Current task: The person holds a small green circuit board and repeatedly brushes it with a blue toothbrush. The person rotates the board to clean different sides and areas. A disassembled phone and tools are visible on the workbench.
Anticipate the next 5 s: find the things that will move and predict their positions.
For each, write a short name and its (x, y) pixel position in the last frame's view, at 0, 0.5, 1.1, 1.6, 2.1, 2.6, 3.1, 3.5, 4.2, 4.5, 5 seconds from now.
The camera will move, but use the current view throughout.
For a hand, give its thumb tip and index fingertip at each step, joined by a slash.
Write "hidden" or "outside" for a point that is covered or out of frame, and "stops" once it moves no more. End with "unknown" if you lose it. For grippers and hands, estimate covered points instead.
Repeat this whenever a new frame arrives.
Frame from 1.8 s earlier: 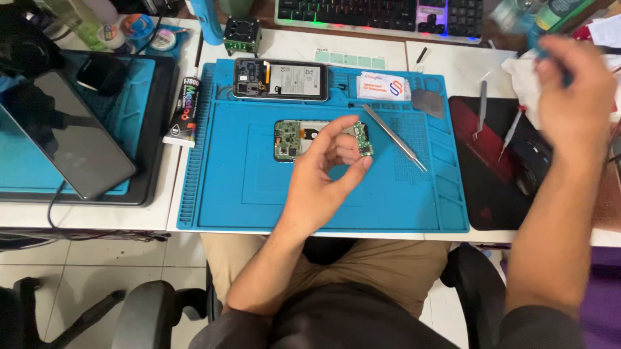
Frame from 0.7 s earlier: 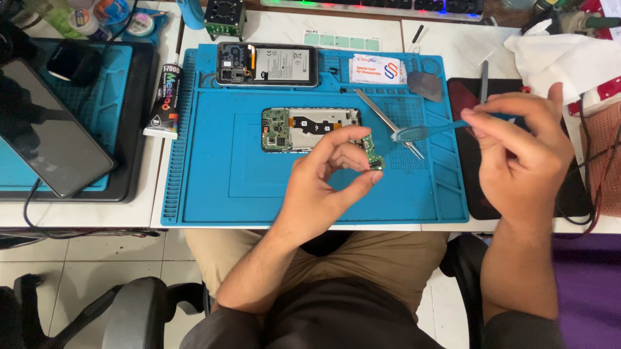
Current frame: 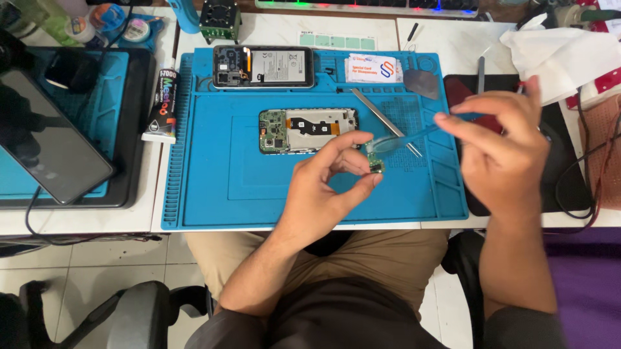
blue toothbrush: (442, 124) (439, 127) (442, 128) (447, 127) (446, 127) (447, 124) (447, 125) (429, 131) (434, 131) (433, 124) (444, 126)
left hand: (378, 181)/(372, 137) (380, 183)/(377, 141) (382, 185)/(380, 142) (380, 185)/(376, 140) (378, 184)/(372, 139) (379, 183)/(371, 137) (380, 183)/(375, 139) (378, 182)/(373, 141) (379, 182)/(374, 143) (380, 189)/(380, 148) (373, 182)/(368, 140)
right hand: (454, 127)/(430, 126) (463, 123)/(435, 127) (455, 120)/(435, 125) (455, 118)/(435, 126) (454, 118)/(436, 123) (455, 118)/(436, 121) (460, 118)/(437, 123) (451, 126)/(427, 130) (457, 123)/(432, 129) (465, 120)/(436, 126) (454, 120)/(431, 123)

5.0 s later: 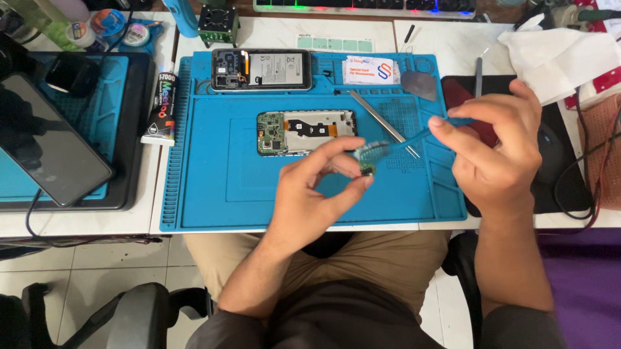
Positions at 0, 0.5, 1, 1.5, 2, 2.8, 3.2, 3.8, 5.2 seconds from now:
blue toothbrush: (437, 127) (440, 128) (436, 129) (434, 129) (434, 130) (416, 135) (436, 125) (421, 135) (426, 132)

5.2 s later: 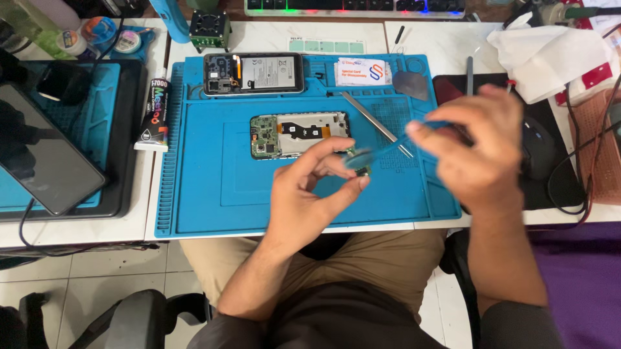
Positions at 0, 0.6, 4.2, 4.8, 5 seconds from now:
small green circuit board: (358, 164) (348, 157) (340, 147) (342, 164) (341, 164)
blue toothbrush: (419, 131) (462, 103) hidden (431, 123) (416, 131)
left hand: (362, 184)/(351, 142) (354, 181)/(337, 137) (322, 161)/(344, 125) (314, 159)/(347, 157) (315, 156)/(348, 153)
right hand: (432, 123)/(409, 127) (463, 114)/(462, 97) (549, 15)/outside (440, 117)/(433, 122) (430, 125)/(417, 133)

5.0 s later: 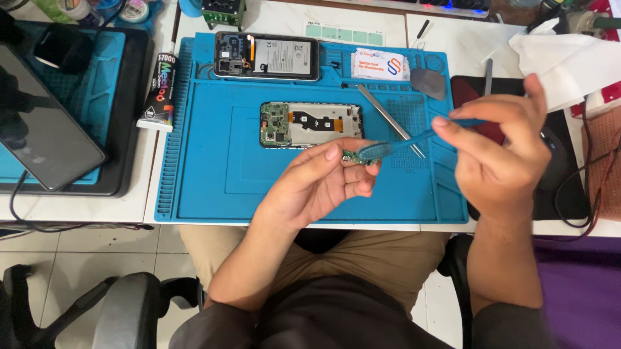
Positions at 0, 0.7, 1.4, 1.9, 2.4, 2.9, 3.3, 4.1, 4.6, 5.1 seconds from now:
small green circuit board: (358, 157) (370, 160) (362, 157) (370, 165) (366, 164) stops
blue toothbrush: (439, 129) (436, 126) (442, 123) (445, 121) (448, 119) (452, 117) (434, 128) (447, 117) (439, 122) (437, 123)
left hand: (332, 147)/(366, 146) (340, 147)/(377, 156) (337, 145)/(376, 147) (349, 168)/(380, 145) (348, 170)/(380, 144) (346, 171)/(379, 143) (345, 171)/(380, 143) (342, 164)/(376, 138) (345, 165)/(377, 144) (341, 164)/(377, 143)
right hand: (453, 124)/(440, 131) (463, 117)/(446, 125) (451, 118)/(439, 128) (454, 116)/(443, 125) (451, 111)/(437, 119) (456, 117)/(440, 124) (455, 119)/(438, 124) (454, 114)/(437, 121) (442, 116)/(434, 123) (446, 118)/(435, 124)

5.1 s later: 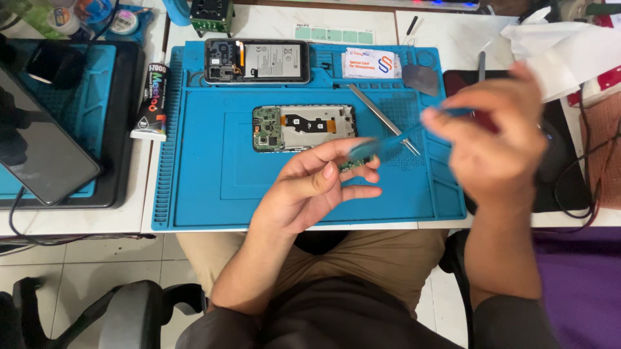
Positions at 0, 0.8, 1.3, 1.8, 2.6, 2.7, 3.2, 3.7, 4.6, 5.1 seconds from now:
small green circuit board: (355, 163) (360, 175) (356, 172) (359, 171) (363, 173) (369, 175) (368, 176) (374, 179) stops
blue toothbrush: (427, 121) (437, 125) (454, 128) (465, 126) (437, 131) (440, 136) (450, 134) (442, 129) (420, 135) (416, 140)
left hand: (330, 167)/(367, 144) (326, 171)/(373, 164) (327, 170)/(368, 163) (327, 166)/(369, 168) (336, 166)/(376, 165) (337, 167)/(377, 168) (344, 165)/(375, 177) (353, 164)/(379, 180) (345, 159)/(375, 182) (350, 163)/(382, 186)
right hand: (436, 115)/(425, 122) (461, 115)/(448, 125) (454, 123)/(442, 127) (459, 129)/(442, 131) (434, 132)/(420, 137) (443, 131)/(428, 136) (460, 125)/(435, 132) (443, 122)/(421, 131) (432, 126)/(409, 138) (420, 133)/(397, 144)

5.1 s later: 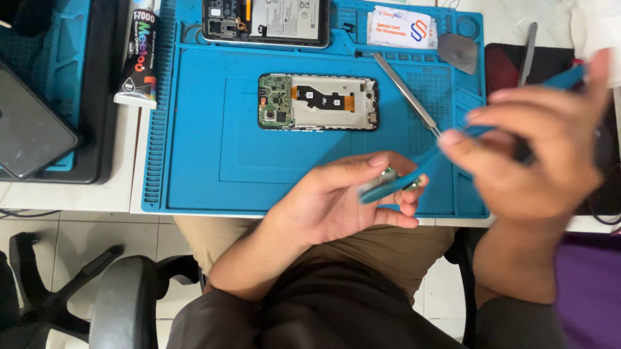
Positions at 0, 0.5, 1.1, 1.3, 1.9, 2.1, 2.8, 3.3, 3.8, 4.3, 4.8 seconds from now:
small green circuit board: (401, 179) (405, 186) (403, 186) (405, 189) (407, 189) (395, 178) (383, 178) (390, 164) (392, 173) (356, 161) (381, 156)
blue toothbrush: (464, 135) (467, 134) (473, 126) (462, 136) (469, 135) (565, 100) (514, 142) (487, 139) (489, 141) (538, 114) (498, 124)
left hand: (376, 154)/(410, 184) (386, 164)/(409, 188) (383, 164)/(408, 193) (384, 166)/(413, 194) (375, 161)/(411, 182) (358, 167)/(403, 176) (352, 177)/(399, 158) (354, 166)/(398, 154) (352, 179)/(397, 158) (372, 183)/(392, 141) (379, 180)/(384, 125)
right hand: (469, 125)/(439, 137) (504, 114)/(479, 123) (471, 123)/(462, 126) (471, 129)/(458, 135) (488, 128)/(474, 135) (525, 118)/(515, 120) (510, 134)/(495, 135) (502, 129)/(496, 128) (503, 137)/(498, 132) (548, 125)/(540, 113) (519, 126)/(496, 123)

